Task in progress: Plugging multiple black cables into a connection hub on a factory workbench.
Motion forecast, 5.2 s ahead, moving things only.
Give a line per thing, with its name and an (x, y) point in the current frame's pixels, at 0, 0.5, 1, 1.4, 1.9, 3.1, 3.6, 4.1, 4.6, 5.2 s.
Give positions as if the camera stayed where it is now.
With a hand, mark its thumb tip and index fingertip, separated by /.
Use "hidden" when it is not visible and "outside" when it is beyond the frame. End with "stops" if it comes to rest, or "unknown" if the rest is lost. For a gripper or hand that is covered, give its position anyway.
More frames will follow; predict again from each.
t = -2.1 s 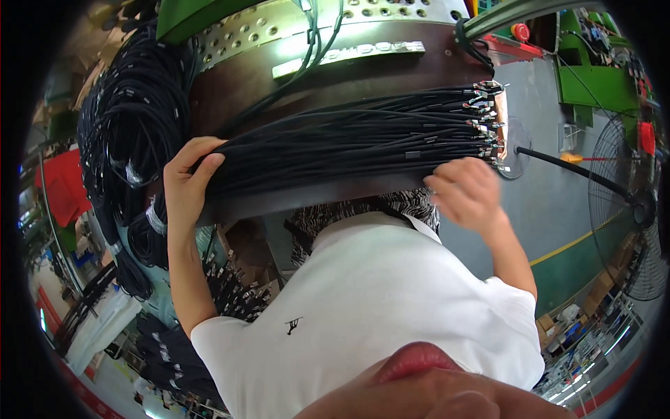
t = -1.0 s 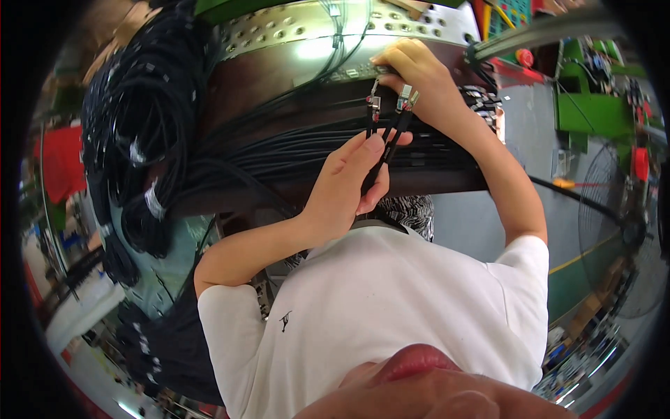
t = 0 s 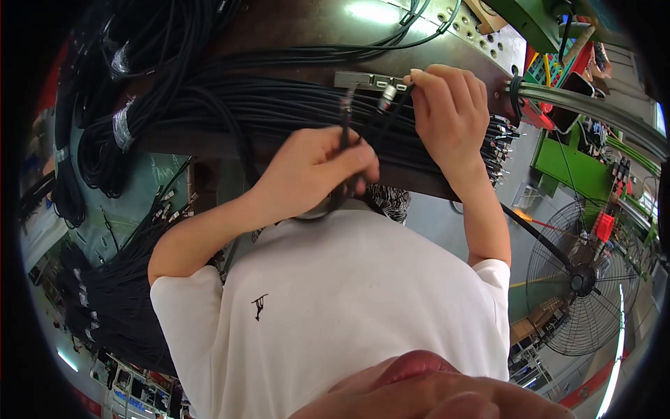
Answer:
slotted metal fixture bar: (396, 84) (396, 84) (396, 84) (396, 84) (396, 84) (396, 84) (396, 84) (396, 84) (393, 61) hidden
slotted metal fixture bar: hidden hidden hidden hidden hidden hidden hidden (435, 2) (403, 24) (403, 24)
bunch of black cables with plugs: (366, 50) (366, 50) (366, 50) (366, 50) (366, 50) (380, 34) (424, 20) (174, 73) hidden hidden
bunch of black cables with plugs: (356, 162) (358, 173) (373, 181) (375, 176) (389, 179) (388, 183) (388, 183) (388, 183) (393, 149) (378, 18)
left hand: (368, 150)/(369, 166) (366, 117)/(381, 158) (384, 114)/(405, 124) (380, 104)/(387, 148) (433, 136)/(418, 183) outside outside outside/(154, 11) (406, 124)/(404, 140) outside
right hand: (416, 83)/(416, 75) (386, 88)/(392, 80) (427, 92)/(429, 83) (407, 91)/(410, 81) (438, 100)/(437, 88) (448, 102)/(450, 92) outside (447, 16)/(445, 11) (424, 67)/(423, 51) outside

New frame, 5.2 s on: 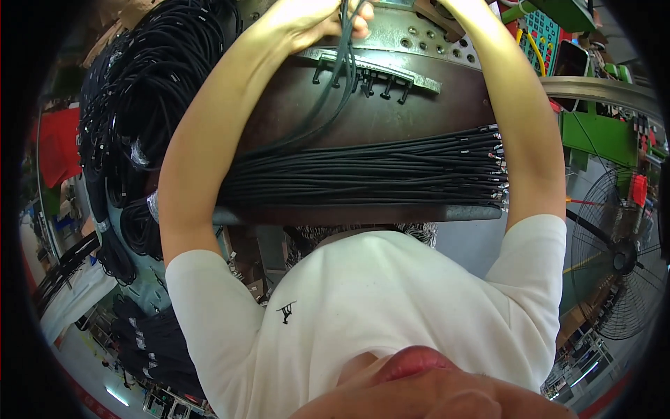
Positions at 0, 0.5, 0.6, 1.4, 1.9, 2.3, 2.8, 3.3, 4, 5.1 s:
slotted metal fixture bar: (372, 67) (372, 67) (372, 67) (372, 67) (372, 67) (372, 67) (350, 72) (379, 119) stops
bunch of black cables with plugs: hidden hidden hidden hidden hidden hidden hidden hidden (473, 163) (376, 188)
black plastic comb-shaped runner: (363, 81) (363, 81) (363, 81) (363, 81) (363, 81) (363, 81) (363, 81) (526, 149) hidden hidden
left hand: outside/(349, 1) outside outside (275, 235)/(273, 226) (264, 211)/(261, 202) (262, 209)/(260, 197) (358, 198)/(352, 141) (245, 153)/(244, 139) (472, 186)/(466, 195) (370, 179)/(387, 179)
right hand: outside outside outside (497, 195)/(503, 181) (454, 198)/(459, 185) (461, 202)/(464, 190) (390, 95)/(386, 57) (519, 183)/(532, 172) (493, 191)/(480, 170) (398, 108)/(398, 100)

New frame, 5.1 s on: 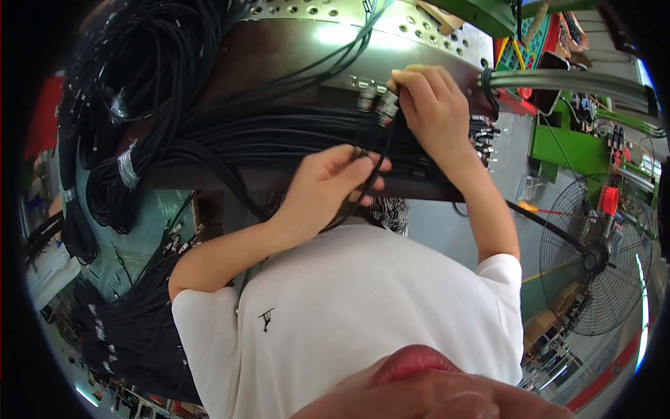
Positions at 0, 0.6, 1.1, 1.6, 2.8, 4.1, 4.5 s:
bunch of black cables with plugs: (343, 58) (343, 58) (343, 58) (343, 58) (343, 58) (372, 31) (362, 51)
bunch of black cables with plugs: (366, 157) (352, 167) (349, 177) (366, 187) (402, 190) (374, 188) (374, 188)
left hand: (364, 145)/(378, 149) (351, 129)/(371, 139) (355, 136)/(387, 166) (386, 136)/(411, 172) (435, 148)/(411, 177) outside/(409, 2) (390, 4)/(409, 28)
right hand: (395, 85)/(398, 76) (390, 95)/(389, 87) (389, 94)/(392, 87) (400, 96)/(402, 85) (438, 107)/(441, 97) outside outside

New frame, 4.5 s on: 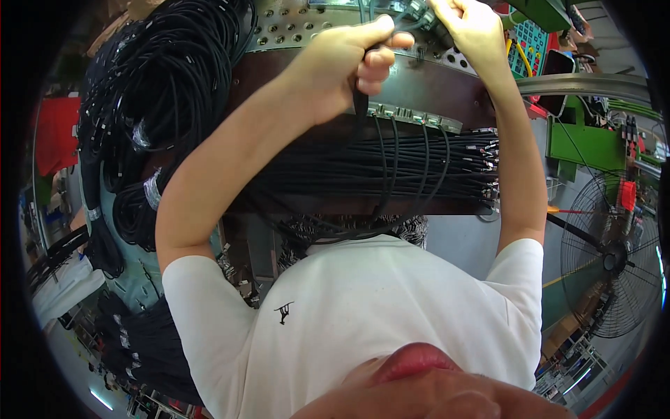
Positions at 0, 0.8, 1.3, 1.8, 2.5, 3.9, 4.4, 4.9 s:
slotted metal fixture bar: (410, 13) (400, 29) (369, 58) (378, 69) stops
bunch of black cables with plugs: (364, 73) (348, 75) (99, 96) hidden hidden hidden hidden hidden
bunch of black cables with plugs: (389, 204) (389, 204) (389, 204) (378, 197) (350, 48) (358, 74) stops
black plastic comb-shaped runner: hidden hidden (368, 71) (382, 80) stops
left hand: (383, 24)/(405, 46) (380, 57)/(394, 100) (78, 99)/(92, 88) (361, 164)/(351, 174) outside (260, 211)/(257, 198) (255, 204)/(254, 191) (290, 231)/(289, 222)
right hand: (435, 7)/(439, 3) (408, 22)/(406, 42) (400, 67)/(396, 45) (404, 124)/(407, 111) outside (448, 211)/(455, 196) (443, 200)/(447, 188) (492, 183)/(497, 170)

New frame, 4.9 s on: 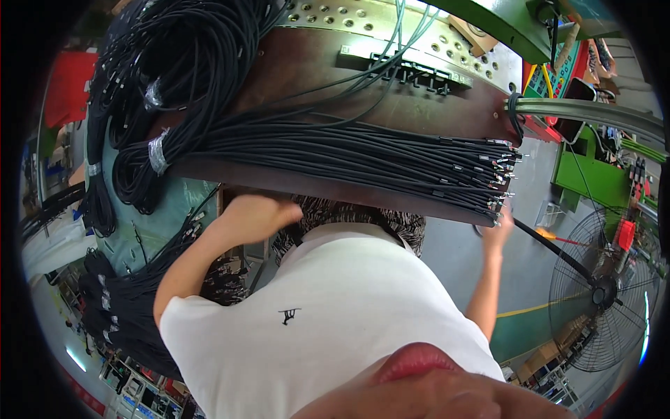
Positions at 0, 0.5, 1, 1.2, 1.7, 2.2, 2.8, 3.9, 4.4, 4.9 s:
slotted metal fixture bar: (404, 65) (405, 68) (414, 74) (413, 76) (402, 119) stops
bunch of black cables with plugs: hidden hidden hidden hidden hidden hidden (500, 164) (375, 169) (366, 172) (367, 174)
black plastic comb-shaped runner: (408, 76) (408, 76) (426, 64) (429, 64) (542, 174) hidden hidden hidden hidden hidden
left hand: (291, 213)/(291, 203) (386, 148)/(370, 95) (368, 64)/(363, 43) (367, 62)/(364, 35) (303, 130)/(313, 94) (324, 138)/(328, 110) (498, 174)/(482, 180) (376, 145)/(393, 154) (371, 147)/(390, 160) (368, 146)/(389, 155)
right hand: (496, 201)/(503, 190) (417, 86)/(426, 54) (437, 61)/(445, 67) (458, 81)/(458, 75) (546, 188)/(549, 180) (447, 201)/(449, 189) (472, 203)/(476, 187) (419, 124)/(411, 112) (391, 122)/(390, 115) (411, 132)/(416, 123)

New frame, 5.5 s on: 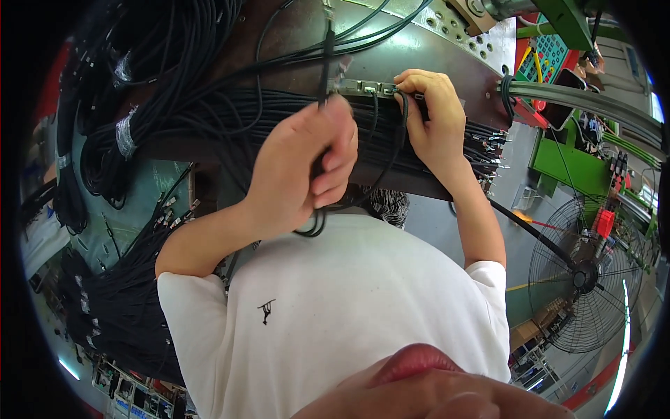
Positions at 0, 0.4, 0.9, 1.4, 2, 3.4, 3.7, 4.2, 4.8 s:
bunch of black cables with plugs: (330, 157) (352, 152) (362, 175) (371, 182) (394, 161) (368, 150) (353, 146) (384, 151) (412, 165)
yellow-handled cutting pliers: (531, 63) (531, 63) (531, 63) (531, 63) (531, 63) (434, 136) (454, 84) (525, 55) (551, 67)
left hand: (344, 105)/(337, 147) (348, 104)/(392, 145) (357, 112)/(365, 157) (358, 102)/(384, 125) (399, 117)/(415, 132) (373, 114)/(385, 78) (336, 61)/(361, 51) (395, 92)/(414, 100) (419, 172)/(417, 184)
right hand: (405, 93)/(408, 83) (398, 97)/(399, 86) (431, 106)/(434, 90) (429, 104)/(427, 98) (551, 117)/(550, 108) (435, 148)/(430, 99) (455, 102)/(468, 57) (541, 51)/(551, 48) (479, 155)/(480, 139)

